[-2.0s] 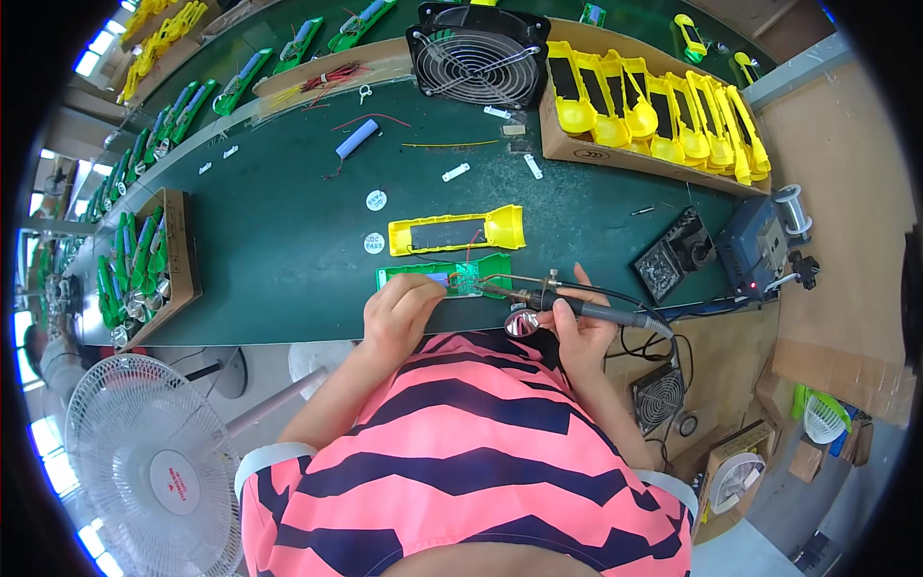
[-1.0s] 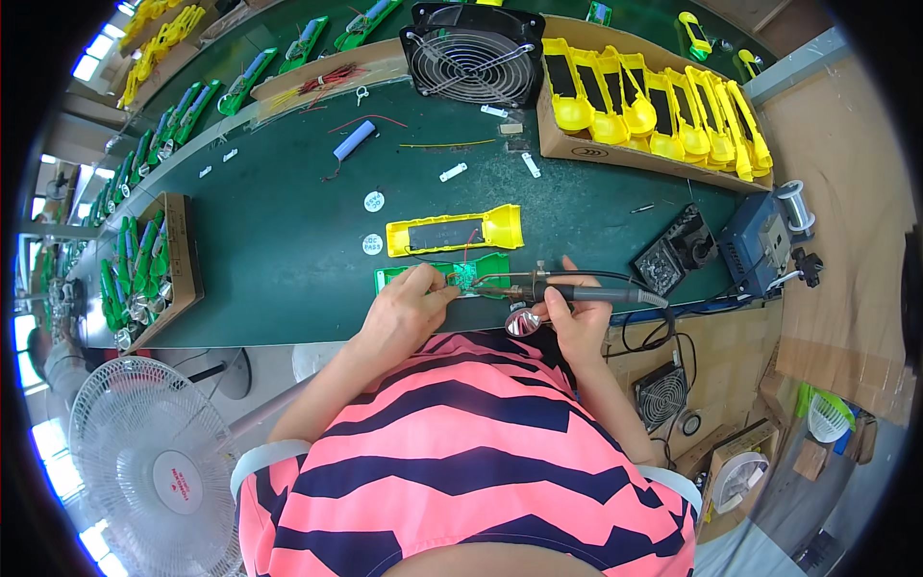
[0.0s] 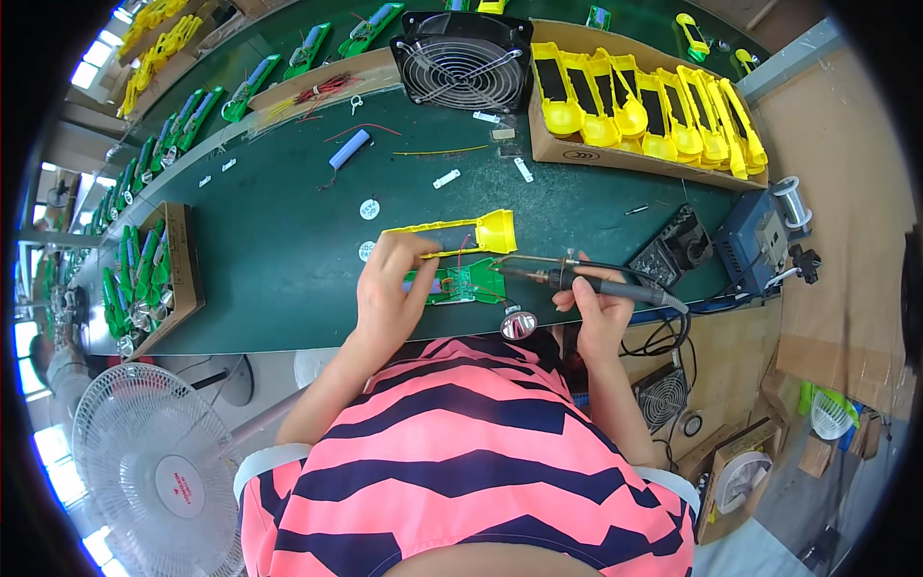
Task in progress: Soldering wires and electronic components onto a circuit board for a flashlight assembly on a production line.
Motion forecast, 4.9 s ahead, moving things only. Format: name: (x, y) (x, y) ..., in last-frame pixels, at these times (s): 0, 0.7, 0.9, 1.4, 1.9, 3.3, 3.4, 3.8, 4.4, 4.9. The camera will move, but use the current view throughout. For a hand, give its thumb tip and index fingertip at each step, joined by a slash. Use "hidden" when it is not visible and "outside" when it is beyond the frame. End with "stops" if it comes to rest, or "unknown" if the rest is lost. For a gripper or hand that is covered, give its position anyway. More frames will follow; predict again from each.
soldering iron: (594, 286) (576, 238) (567, 233) (560, 233) (664, 271) (645, 94) (689, 133) (601, 277) (602, 270) (594, 257)
yellow flashlight shell: hidden hidden hidden hidden hidden (639, 89) (678, 103) (568, 232) (575, 225) (555, 214)
left hand: (434, 265)/(431, 251) (461, 251)/(461, 248) (460, 250)/(460, 249) (458, 249)/(460, 249) (457, 249)/(457, 248) (445, 236)/(445, 237) (451, 233)/(451, 233) (451, 244)/(447, 246) (462, 247)/(462, 247) (463, 252)/(462, 248)
right hand: (573, 281)/(577, 269) (554, 240)/(556, 231) (544, 235)/(545, 228) (535, 236)/(538, 230) (656, 268)/(660, 257) (650, 85)/(651, 67) (688, 134)/(699, 109) (590, 277)/(606, 255) (590, 276)/(609, 252) (580, 262)/(596, 234)

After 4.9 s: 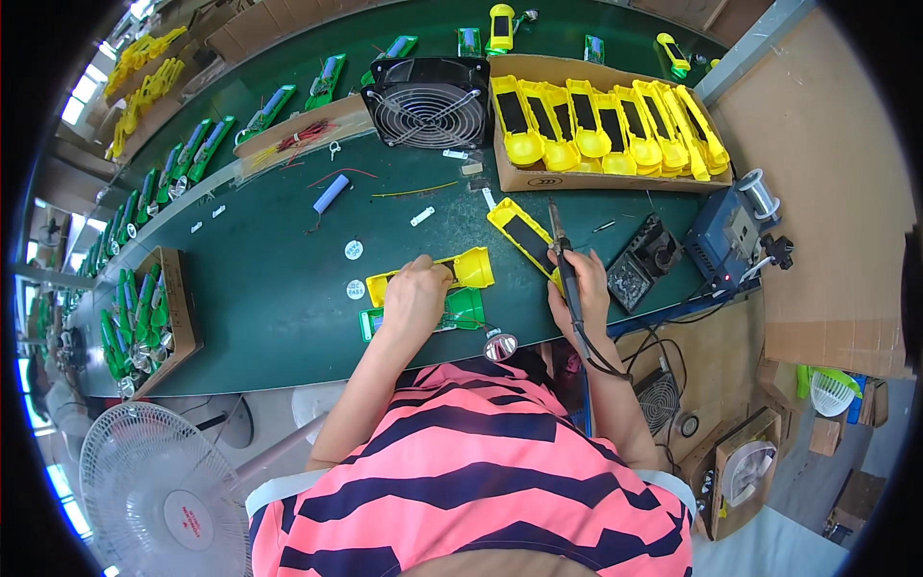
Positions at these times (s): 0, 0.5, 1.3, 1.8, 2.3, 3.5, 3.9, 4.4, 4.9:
soldering iron: (568, 277) (570, 277) (564, 296) (564, 296) (567, 296) (517, 309) (508, 282) (503, 284) (539, 311)
yellow flashlight shell: (431, 277) (425, 283) (367, 10) (390, 38) stops
green flashlight shell with circuit board: (444, 312) (424, 316) (376, 17) (403, 40) stops
yellow flashlight shell: (528, 241) (530, 243) (531, 257) (531, 258) (532, 246) (441, 295) (445, 297) (445, 297) (452, 299)
green flashlight shell with circuit board: (392, 55) (392, 55) (392, 55) (404, 51) (409, 281) (401, 323) stops
left hand: (444, 285)/(443, 282) (397, 343)/(389, 267) (359, 51)/(332, 39) (394, 66)/(413, 58) (418, 288)/(456, 248) (386, 294)/(392, 293) (401, 295)/(402, 293) (399, 295)/(403, 295) (393, 295)/(396, 297)
right hand: (556, 284)/(568, 255) (555, 289)/(568, 259) (552, 308)/(562, 280) (552, 307)/(562, 279) (557, 295)/(565, 276) (495, 308)/(497, 293) (489, 281)/(486, 278) (483, 286)/(482, 282) (519, 315)/(525, 293)

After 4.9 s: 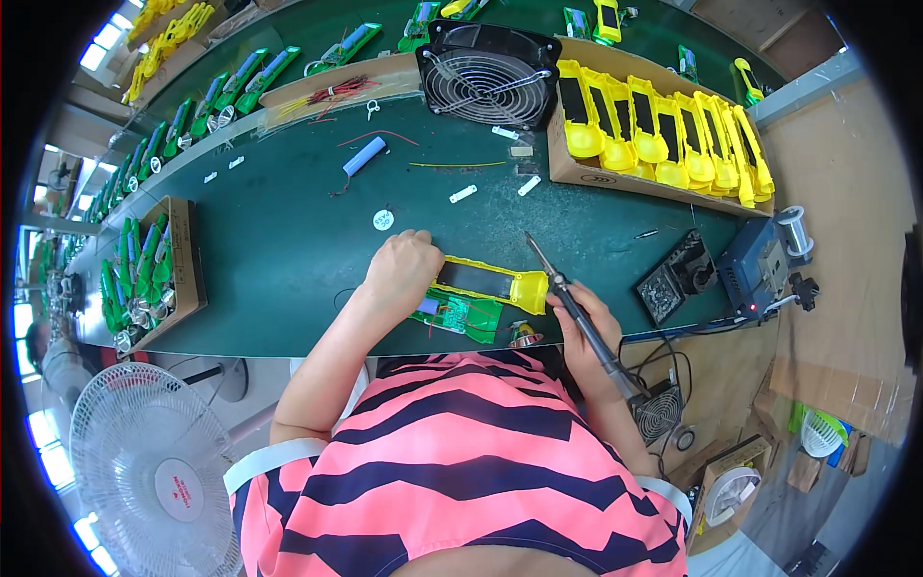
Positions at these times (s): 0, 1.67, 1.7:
soldering iron: (574, 310) (578, 289) (578, 286)
yellow flashlight shell: (483, 281) (460, 276) (460, 276)
left hand: (421, 269)/(424, 271) (461, 282)/(463, 283) (461, 282)/(463, 282)

